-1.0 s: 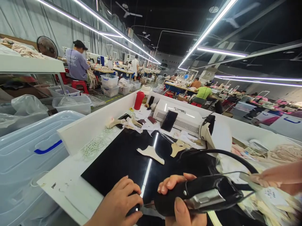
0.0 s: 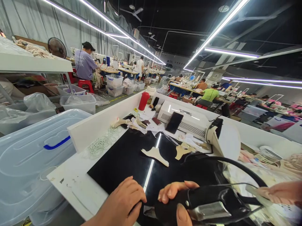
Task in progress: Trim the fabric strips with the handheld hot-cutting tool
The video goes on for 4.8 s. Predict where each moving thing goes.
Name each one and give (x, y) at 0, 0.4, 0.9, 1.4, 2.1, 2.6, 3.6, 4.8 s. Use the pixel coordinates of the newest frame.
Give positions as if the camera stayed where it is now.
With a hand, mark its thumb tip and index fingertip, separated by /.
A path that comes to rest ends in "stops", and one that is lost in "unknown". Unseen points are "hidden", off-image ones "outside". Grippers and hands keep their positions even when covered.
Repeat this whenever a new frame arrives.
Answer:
black handheld hot-cutting tool: (209, 199) (216, 199) (224, 199) (217, 197) (213, 208) (229, 210) (229, 195) (222, 203)
gray fabric piece: (148, 212) (161, 210) (162, 199) (160, 200) (154, 210) (159, 205) (159, 193) (158, 199)
left hand: (136, 202)/(146, 206) (153, 206)/(165, 202) (152, 224)/(169, 201) outside/(168, 201) outside/(171, 202) (150, 225)/(157, 209) (156, 212)/(166, 193) outside/(167, 196)

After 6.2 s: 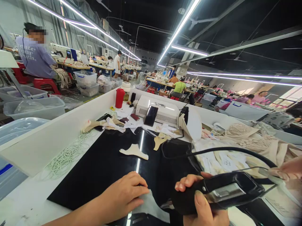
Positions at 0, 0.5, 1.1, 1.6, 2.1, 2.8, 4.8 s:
black handheld hot-cutting tool: (219, 192) (202, 180) (211, 185) (215, 178) (209, 177) (212, 195) (213, 208)
left hand: (142, 202)/(151, 197) (140, 212)/(152, 202) (142, 216)/(153, 203) (143, 216)/(153, 204) (142, 216)/(152, 203) (140, 213)/(152, 204) outside/(149, 218)
right hand: (195, 186)/(201, 176) (183, 176)/(191, 168) (185, 182)/(192, 173) (178, 174)/(188, 166) (177, 173)/(187, 166) (187, 198)/(188, 180) (192, 200)/(194, 183)

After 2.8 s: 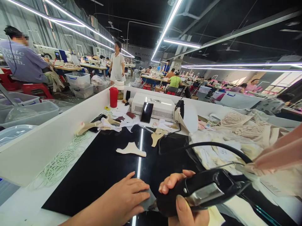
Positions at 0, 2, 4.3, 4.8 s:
black handheld hot-cutting tool: (198, 191) (200, 206) hidden hidden
gray fabric piece: (149, 201) (147, 203) hidden (144, 187)
left hand: (140, 211)/(152, 200) outside/(149, 215) (145, 192)/(143, 194) (139, 187)/(141, 187)
right hand: (183, 193)/(184, 174) (187, 194)/(190, 177) unknown

